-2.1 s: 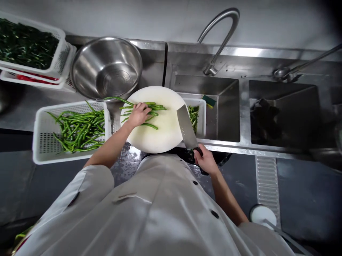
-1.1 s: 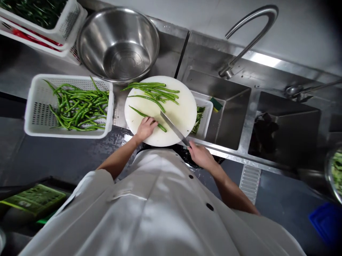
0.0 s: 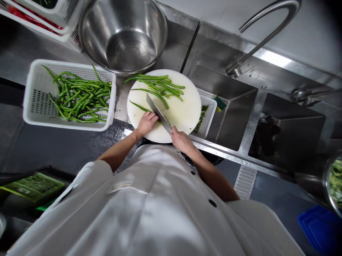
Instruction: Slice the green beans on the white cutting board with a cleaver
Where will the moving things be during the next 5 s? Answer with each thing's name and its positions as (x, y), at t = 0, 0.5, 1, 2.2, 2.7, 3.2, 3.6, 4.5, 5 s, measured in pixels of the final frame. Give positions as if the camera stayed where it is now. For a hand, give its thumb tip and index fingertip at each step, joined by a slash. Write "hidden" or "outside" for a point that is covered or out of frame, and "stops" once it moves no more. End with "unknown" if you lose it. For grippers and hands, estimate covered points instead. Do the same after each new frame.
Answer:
steel cleaver: (160, 115) (166, 125) (158, 119) (169, 132) (161, 124) (155, 115) (168, 126) (166, 126) (160, 119)
long green bean: (147, 111) (150, 114) (148, 116) (151, 120) (153, 122) (151, 121) (133, 111) (151, 117) (151, 118)
pile of sliced green beans: hidden (167, 120) (167, 120) (167, 120) (167, 120) (167, 120) (164, 117) (175, 113) (175, 113)
left hand: (154, 119)/(158, 119) (151, 120)/(155, 119) (149, 119)/(153, 120) (150, 119)/(153, 120) (150, 119)/(153, 120) (149, 118)/(153, 119) (129, 109)/(133, 108) (151, 119)/(155, 120) (149, 118)/(153, 120)
right hand: (173, 135)/(174, 132) (179, 144)/(180, 141) (172, 138)/(173, 135) (180, 150)/(181, 148) (170, 144)/(172, 141) (166, 135)/(168, 131) (182, 147)/(182, 145) (177, 144)/(178, 142) (173, 137)/(174, 135)

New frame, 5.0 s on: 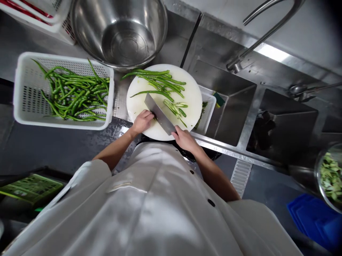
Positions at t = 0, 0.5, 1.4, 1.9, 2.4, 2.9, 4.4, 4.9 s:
steel cleaver: (161, 117) (179, 123) (165, 121) (164, 119) (175, 115) (167, 126) (172, 123) (171, 125)
long green bean: (154, 92) (150, 97) (138, 111) (135, 111) (145, 113) (148, 117) (151, 117) (153, 114)
left hand: (149, 116)/(153, 118) (143, 97)/(146, 97) (151, 117)/(155, 118) (148, 114)/(152, 115) (146, 116)/(150, 115) (151, 122)/(155, 121) (150, 117)/(152, 117) (152, 115)/(155, 116)
right hand: (174, 135)/(175, 133) (187, 141)/(185, 139) (178, 137)/(179, 135) (176, 133)/(176, 131) (186, 134)/(187, 131) (178, 143)/(179, 140) (185, 140)/(185, 138) (187, 143)/(187, 141)

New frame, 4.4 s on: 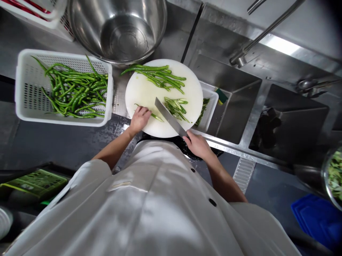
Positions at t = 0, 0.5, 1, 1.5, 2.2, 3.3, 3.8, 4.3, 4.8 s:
steel cleaver: (172, 119) (170, 122) (163, 115) (167, 117) (164, 115) hidden (173, 123) (167, 118) (160, 118)
long green bean: hidden hidden hidden hidden hidden (159, 83) (154, 113) (157, 116) (152, 113)
left hand: (150, 114)/(152, 114) (152, 111)/(155, 112) (151, 113)/(156, 113) (151, 109)/(153, 111) (150, 110)/(153, 113) (154, 81)/(154, 85) (150, 112)/(154, 110) (152, 114)/(156, 115) (150, 115)/(154, 116)
right hand: (184, 137)/(185, 135) (186, 140)/(187, 138) (175, 131)/(176, 129) (179, 134)/(180, 134) (177, 132)/(178, 132) unknown

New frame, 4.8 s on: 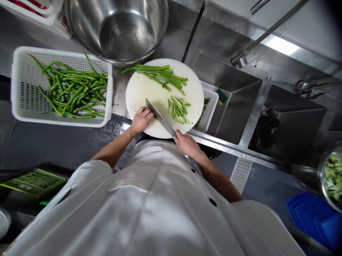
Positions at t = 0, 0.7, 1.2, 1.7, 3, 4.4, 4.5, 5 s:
steel cleaver: (161, 119) (160, 116) (161, 115) hidden (162, 116) (162, 117) (160, 116) (153, 108)
long green bean: hidden hidden hidden (161, 87) (144, 105) (150, 110) (150, 111) (147, 107)
left hand: (151, 116)/(155, 117) (143, 110)/(147, 110) (140, 105)/(144, 107) (159, 81)/(158, 84) (149, 111)/(153, 112) (145, 108)/(148, 109) (145, 108)/(148, 109) (142, 106)/(146, 108)

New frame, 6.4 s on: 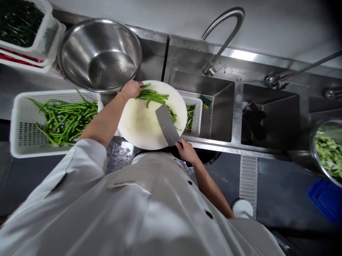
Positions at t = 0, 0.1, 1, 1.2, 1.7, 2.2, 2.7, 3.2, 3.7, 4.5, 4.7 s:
steel cleaver: (168, 127) (168, 127) (163, 134) (156, 129) (159, 131) (149, 122) (159, 131) (148, 123) (149, 121) (155, 134) (147, 126)
long green bean: (141, 87) (141, 84) (137, 120) (136, 119) (136, 118) (133, 116) (138, 121) (134, 119) (134, 121) (144, 129) (145, 130)
left hand: (140, 89)/(141, 88) (139, 91)/(142, 90) (145, 129)/(150, 128) (145, 128)/(149, 127) (145, 127)/(149, 127) (144, 126)/(148, 127) (141, 124)/(145, 125) (139, 123)/(144, 124) (131, 118)/(135, 117) (139, 128)/(143, 128) (140, 128)/(143, 128)
right hand: (176, 143)/(176, 144) (176, 143)/(176, 144) (177, 148)/(177, 145) (171, 145)/(172, 143) (170, 145)/(171, 142) (163, 140)/(164, 136) (169, 146)/(171, 143) (164, 140)/(165, 135) (161, 134)/(163, 132) (167, 149)/(168, 147) (162, 144)/(163, 140)

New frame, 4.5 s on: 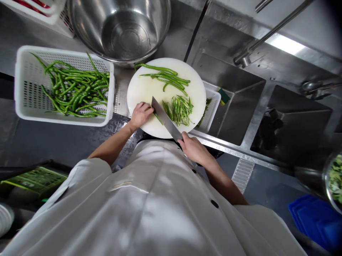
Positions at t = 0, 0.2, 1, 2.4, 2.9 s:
steel cleaver: (167, 121) (160, 110) (173, 113) (162, 114) (167, 124)
right hand: (177, 139)/(178, 137) (172, 133)/(173, 129) (183, 134)/(185, 131) (174, 136)/(175, 132) (180, 143)/(182, 141)

